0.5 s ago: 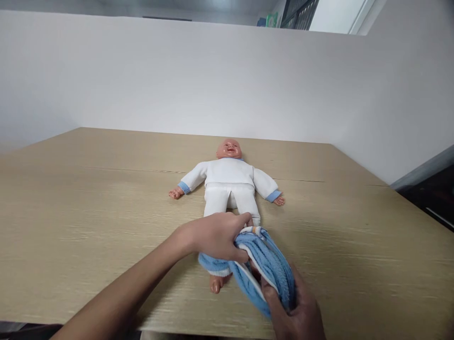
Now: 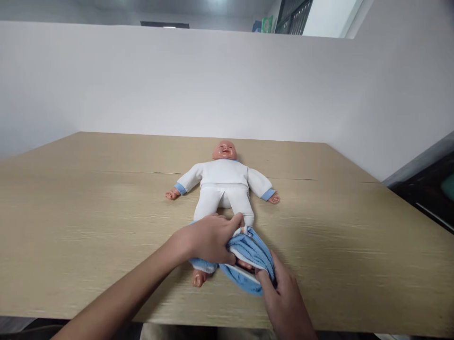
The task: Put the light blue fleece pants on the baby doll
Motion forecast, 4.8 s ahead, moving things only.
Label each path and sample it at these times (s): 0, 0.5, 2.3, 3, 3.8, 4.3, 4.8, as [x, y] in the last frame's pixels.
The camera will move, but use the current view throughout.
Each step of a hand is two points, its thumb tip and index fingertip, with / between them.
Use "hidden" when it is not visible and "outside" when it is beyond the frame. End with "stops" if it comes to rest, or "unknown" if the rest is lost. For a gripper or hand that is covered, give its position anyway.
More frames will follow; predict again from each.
light blue fleece pants: [245, 253] [239, 240] [228, 215] stops
baby doll: [224, 185] [224, 185] [226, 189] [226, 193] stops
left hand: [234, 261]/[241, 231] [230, 246]/[242, 222] unknown

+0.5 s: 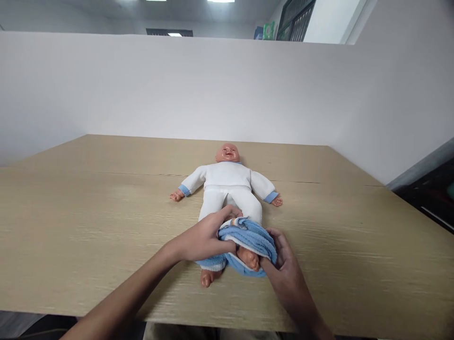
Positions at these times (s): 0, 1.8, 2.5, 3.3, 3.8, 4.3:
light blue fleece pants: [243, 241] [232, 217] [231, 220] stops
baby doll: [228, 187] [229, 191] [229, 195] stops

